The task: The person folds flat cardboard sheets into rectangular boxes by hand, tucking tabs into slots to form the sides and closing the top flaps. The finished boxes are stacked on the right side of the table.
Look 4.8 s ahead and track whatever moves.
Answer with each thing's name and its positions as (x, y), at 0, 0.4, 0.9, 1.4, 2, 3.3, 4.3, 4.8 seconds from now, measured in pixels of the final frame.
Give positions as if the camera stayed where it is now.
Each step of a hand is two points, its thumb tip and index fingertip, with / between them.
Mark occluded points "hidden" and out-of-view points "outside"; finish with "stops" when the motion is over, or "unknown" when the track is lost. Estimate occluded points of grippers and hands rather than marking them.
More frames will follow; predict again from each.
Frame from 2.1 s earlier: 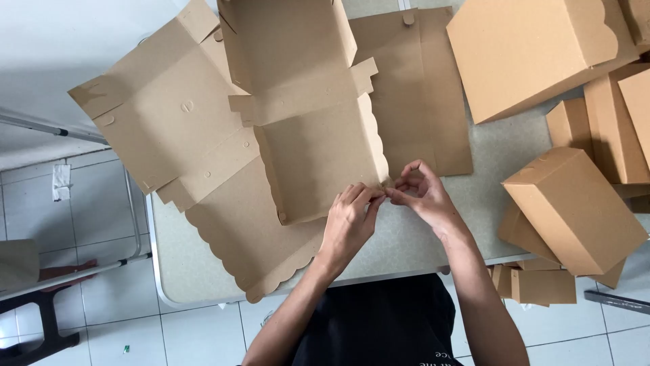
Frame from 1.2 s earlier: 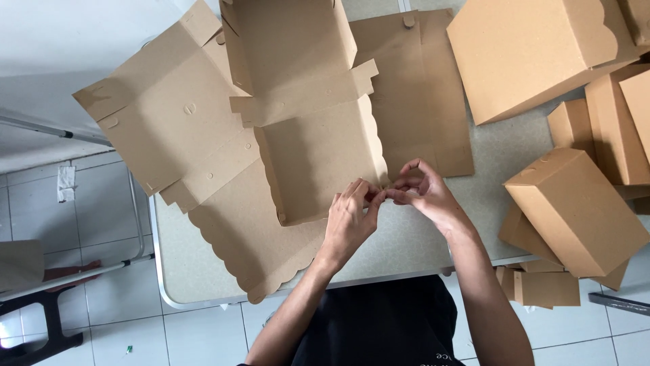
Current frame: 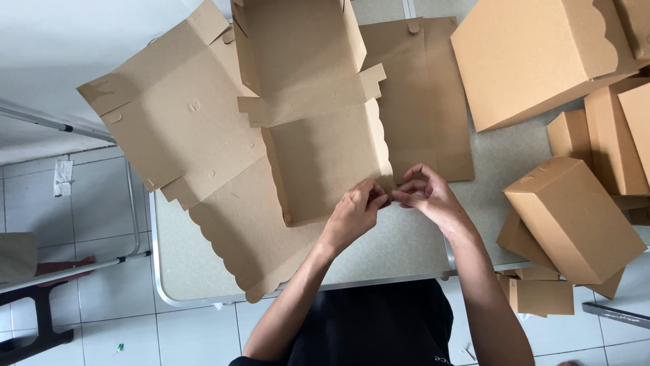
brown cardboard box with scalloped lid: (313, 110) (312, 109) (313, 110) (312, 109) (312, 108) (318, 113) (321, 146) (327, 158)
left hand: (385, 199)/(381, 199) (394, 199)/(384, 200) (386, 200)/(382, 200) (388, 196)/(385, 201) (389, 194)/(385, 201) (359, 221)/(364, 223) (354, 262)/(356, 215) (384, 213)/(387, 214)
right hand: (393, 197)/(403, 179) (393, 195)/(402, 172) (392, 197)/(404, 174) (392, 196)/(405, 177) (392, 202)/(398, 194) (410, 190)/(407, 171) (446, 179)/(437, 164) (454, 150)/(459, 122)

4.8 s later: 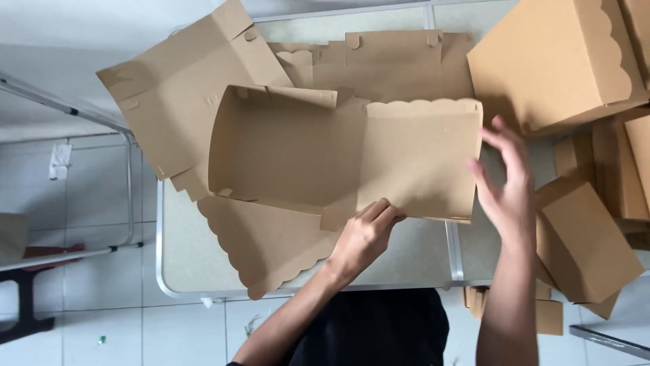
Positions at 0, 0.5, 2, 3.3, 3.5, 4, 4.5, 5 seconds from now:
brown cardboard box with scalloped lid: (345, 158) (344, 158) (329, 170) (337, 163) (333, 161) (343, 158) stops
left hand: (397, 215)/(400, 217) (402, 211)/(401, 208) (375, 218)/(377, 194) (336, 178)/(310, 151) (350, 180)/(336, 155) (341, 169)/(331, 136) (348, 192)/(347, 169) (345, 192)/(345, 167)
right hand: (472, 158)/(479, 132) (442, 215)/(451, 212) (365, 179)/(373, 139) (392, 208)/(390, 204) (386, 206)/(382, 206) (373, 220)/(375, 179) (335, 152)/(351, 119) (352, 223)/(368, 191)

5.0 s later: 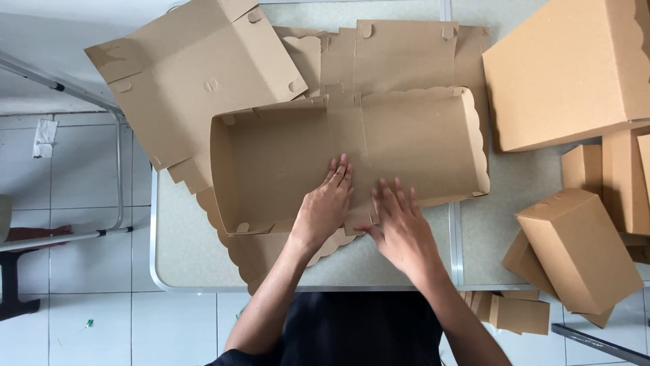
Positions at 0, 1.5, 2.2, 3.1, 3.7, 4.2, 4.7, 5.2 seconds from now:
brown cardboard box with scalloped lid: (348, 160) (366, 145) (357, 151) (354, 151) (353, 150) (355, 151) (352, 154) (354, 159)
left hand: (349, 193)/(350, 167) (396, 235)/(394, 214) (407, 215)/(398, 217) (429, 174)/(401, 156) (431, 176)/(407, 154) (398, 168)/(397, 168) (392, 191)/(391, 185) (393, 206)/(396, 197)
right hand: (356, 226)/(373, 193) (420, 194)/(424, 182) (398, 212)/(406, 181) (387, 217)/(396, 197) (387, 219)/(390, 204) (396, 218)/(401, 202) (397, 203)/(393, 205) (398, 205)/(396, 211)

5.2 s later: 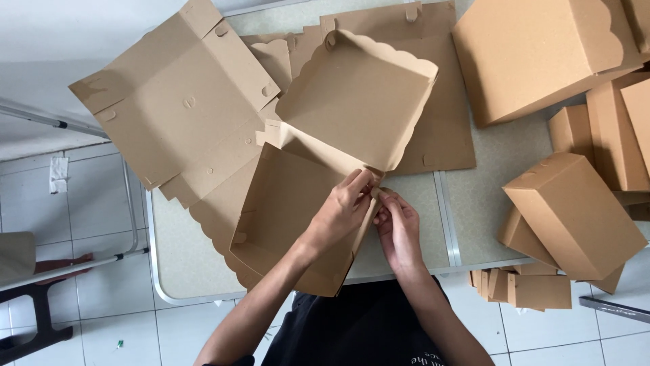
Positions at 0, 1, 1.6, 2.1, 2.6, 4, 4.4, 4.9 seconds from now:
left hand: (373, 196)/(374, 187) (376, 181)/(374, 189) (380, 197)/(375, 204) (385, 187)/(373, 182) (389, 192)/(384, 193) (389, 201)/(383, 199) stops
right hand: (381, 195)/(379, 200) (377, 197)/(382, 208) (389, 194)/(388, 199) (384, 195)/(391, 207) (391, 193)/(397, 206) (394, 197)/(390, 199) stops

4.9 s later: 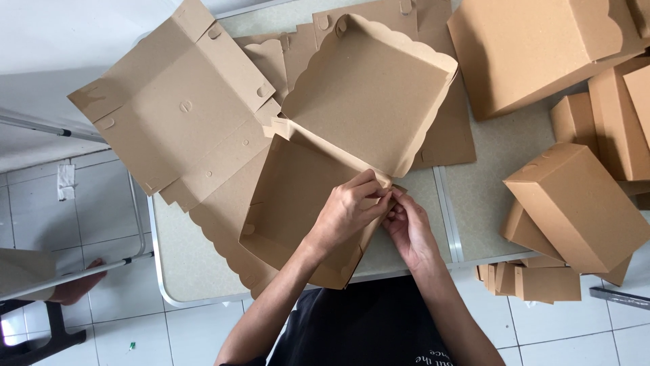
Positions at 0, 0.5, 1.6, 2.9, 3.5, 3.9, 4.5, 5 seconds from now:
left hand: (389, 199)/(381, 201) (383, 196)/(378, 195) (388, 206)/(384, 202) (380, 188)/(378, 191) (393, 176)/(392, 186) stops
right hand: (397, 191)/(392, 196) (389, 191)/(392, 202) (393, 194)/(392, 198) (393, 221)/(418, 188) (402, 196)/(393, 183) (409, 193)/(395, 191) (415, 187)/(396, 181) (417, 186)/(398, 189)

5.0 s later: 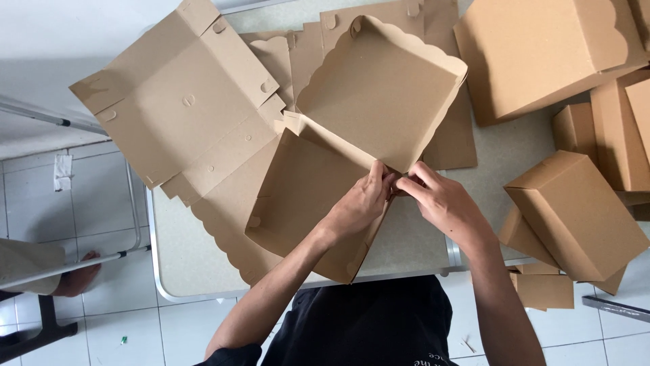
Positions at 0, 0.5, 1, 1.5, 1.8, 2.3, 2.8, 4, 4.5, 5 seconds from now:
brown cardboard box with scalloped lid: (345, 146) (346, 147) (352, 149) (350, 153) (348, 152) (350, 157) (353, 153) (355, 145) (369, 176) (370, 177)
left hand: (392, 180)/(388, 185) (387, 183)/(380, 189) (349, 173)/(338, 181) (288, 165)/(285, 156) (280, 167)/(278, 160) (287, 182)/(282, 176) (298, 175)/(270, 145) (289, 180)/(293, 147) (311, 209)/(312, 185) (300, 190)/(317, 163)
right hand: (418, 188)/(399, 190) (417, 189)/(401, 184) (417, 182)/(397, 183) (404, 189)/(395, 189) (411, 187)/(401, 189) (410, 190)/(416, 162) (401, 167)/(407, 173) (385, 157)/(387, 136) (306, 229)/(315, 168) (289, 252)/(301, 193)

